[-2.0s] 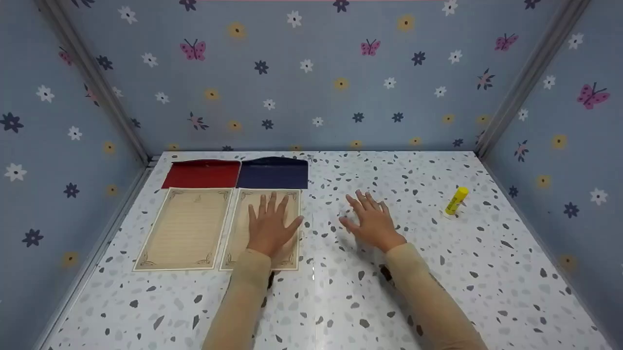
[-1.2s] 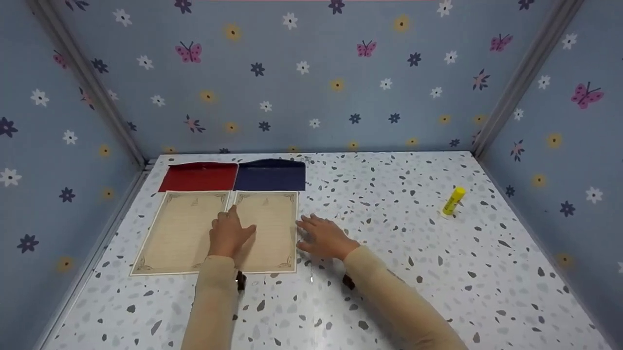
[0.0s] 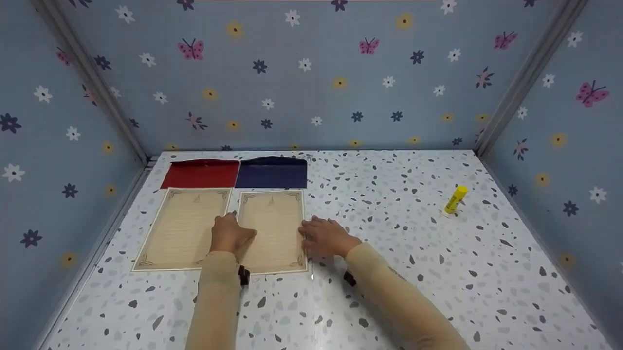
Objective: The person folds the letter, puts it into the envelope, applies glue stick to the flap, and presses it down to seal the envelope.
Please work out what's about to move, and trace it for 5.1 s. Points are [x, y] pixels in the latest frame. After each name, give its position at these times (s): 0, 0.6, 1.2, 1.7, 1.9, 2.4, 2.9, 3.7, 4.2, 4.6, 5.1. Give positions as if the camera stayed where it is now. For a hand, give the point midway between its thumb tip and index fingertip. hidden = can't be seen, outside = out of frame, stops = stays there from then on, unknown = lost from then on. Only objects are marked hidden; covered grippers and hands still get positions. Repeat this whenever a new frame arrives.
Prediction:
beige letter sheet: [271, 231] [301, 233] [333, 233] [343, 234] [344, 233] [345, 237] [348, 247] [348, 253] stops
left hand: [240, 223] [260, 221] [293, 222] [308, 210] [309, 199] [311, 210] [313, 234] [309, 256] [308, 256] [312, 264] [312, 264]
right hand: [294, 230] [323, 228] [355, 231] [365, 240] [365, 239] [368, 238] [368, 236] [371, 236] [372, 236] [371, 236] [368, 218]

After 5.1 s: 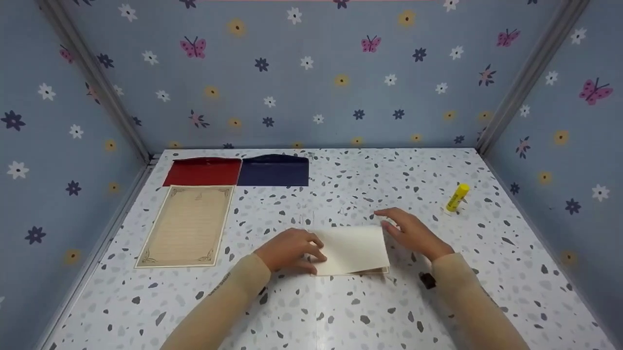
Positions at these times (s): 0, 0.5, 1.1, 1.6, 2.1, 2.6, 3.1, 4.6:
left hand: [314, 262] [314, 261] [316, 256] [316, 257] [316, 257] [316, 257] [323, 254] [328, 223]
right hand: [369, 216] [353, 234] [354, 238] [349, 238] [340, 239] [363, 231] [376, 231] [369, 226]

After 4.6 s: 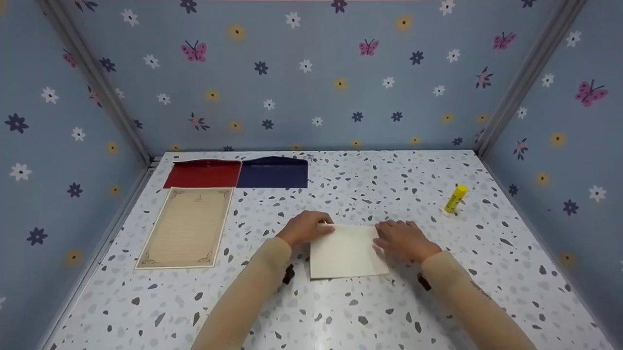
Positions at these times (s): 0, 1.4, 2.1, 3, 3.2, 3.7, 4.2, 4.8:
beige letter sheet: [348, 251] [346, 245] [342, 247] [348, 245] [347, 235] [343, 210] stops
left hand: [327, 224] [337, 220] [307, 221] [318, 212] [319, 198] [322, 211] [319, 203] [316, 200]
right hand: [368, 227] [368, 213] [369, 220] [349, 222] [350, 214] [355, 196] [357, 208] [358, 207]

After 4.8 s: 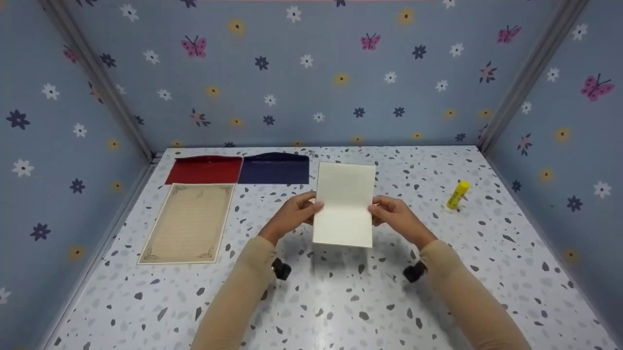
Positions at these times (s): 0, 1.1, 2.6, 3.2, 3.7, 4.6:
beige letter sheet: [345, 205] [344, 220] [339, 224] [336, 229] stops
left hand: [317, 196] [320, 207] [333, 204] [349, 201] [342, 205] [339, 205]
right hand: [359, 203] [359, 201] [354, 218] [349, 221] [352, 224] [355, 221]

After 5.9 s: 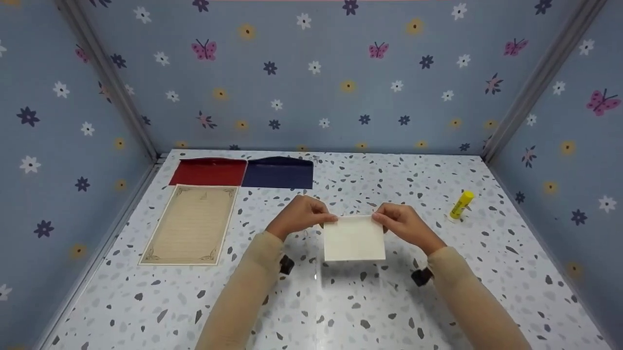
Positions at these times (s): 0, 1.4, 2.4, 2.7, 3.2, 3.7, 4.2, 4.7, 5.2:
beige letter sheet: [353, 238] [348, 232] [349, 226] [350, 225] [356, 224] stops
dark blue envelope: [279, 173] [279, 173] [279, 173] [279, 173] [279, 172] [282, 174] [294, 190] [303, 212] [306, 216]
left hand: [326, 217] [321, 214] [325, 217] [321, 206] [290, 181] [288, 190] [293, 207] [291, 227] [289, 203]

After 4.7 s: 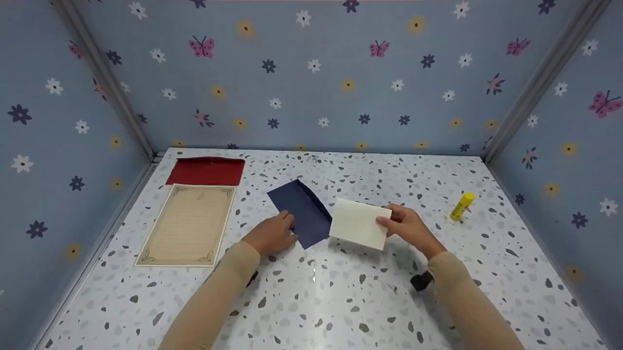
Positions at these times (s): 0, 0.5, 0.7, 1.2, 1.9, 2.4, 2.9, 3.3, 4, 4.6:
beige letter sheet: [360, 224] [359, 224] [358, 223] [360, 225] [368, 214] [363, 211] [353, 202] [369, 190] [375, 190] [365, 208]
dark blue envelope: [302, 213] [305, 217] [305, 216] [308, 215] [311, 211] [315, 211] [327, 213] [329, 211] [333, 215] [336, 215]
left hand: [289, 228] [288, 203] [286, 202] [287, 201] [294, 197] [304, 200] [316, 201] [315, 203] [318, 205] [322, 205]
right hand: [369, 212] [368, 212] [367, 212] [370, 214] [374, 211] [367, 208] [355, 205] [366, 196] [366, 196] [356, 212]

